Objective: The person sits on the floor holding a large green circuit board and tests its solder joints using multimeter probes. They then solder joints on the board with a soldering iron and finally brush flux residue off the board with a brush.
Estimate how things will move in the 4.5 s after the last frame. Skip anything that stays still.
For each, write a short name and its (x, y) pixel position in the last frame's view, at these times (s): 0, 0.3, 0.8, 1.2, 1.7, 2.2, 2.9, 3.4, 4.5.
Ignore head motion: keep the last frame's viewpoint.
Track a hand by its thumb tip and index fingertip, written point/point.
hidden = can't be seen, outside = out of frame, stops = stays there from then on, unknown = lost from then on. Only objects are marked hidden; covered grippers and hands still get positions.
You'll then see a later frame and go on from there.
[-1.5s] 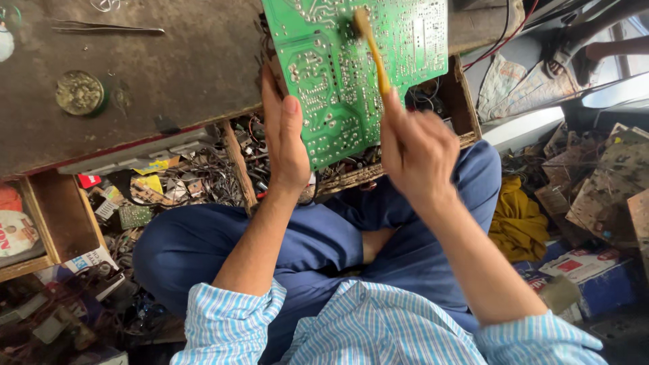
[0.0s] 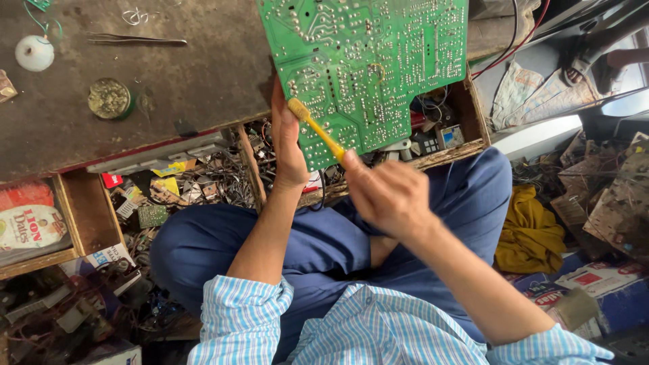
yellow toothbrush: (324, 137) (384, 80) (414, 70) (394, 82) (388, 150) (407, 136) (403, 137) (421, 142) (460, 146)
left hand: (287, 108)/(287, 65) (288, 112)/(285, 63) (295, 117)/(286, 72) (295, 120)/(284, 71) (294, 118)/(286, 71) (296, 114)/(286, 72) (299, 107)/(290, 69) (300, 110)/(288, 70) (285, 96)/(287, 60)
right hand: (372, 153)/(363, 137) (391, 125)/(392, 112) (410, 118)/(416, 96) (400, 124)/(397, 121) (395, 178)/(397, 158) (412, 168)/(415, 149) (409, 174)/(414, 156) (418, 180)/(424, 163) (473, 157)/(473, 149)

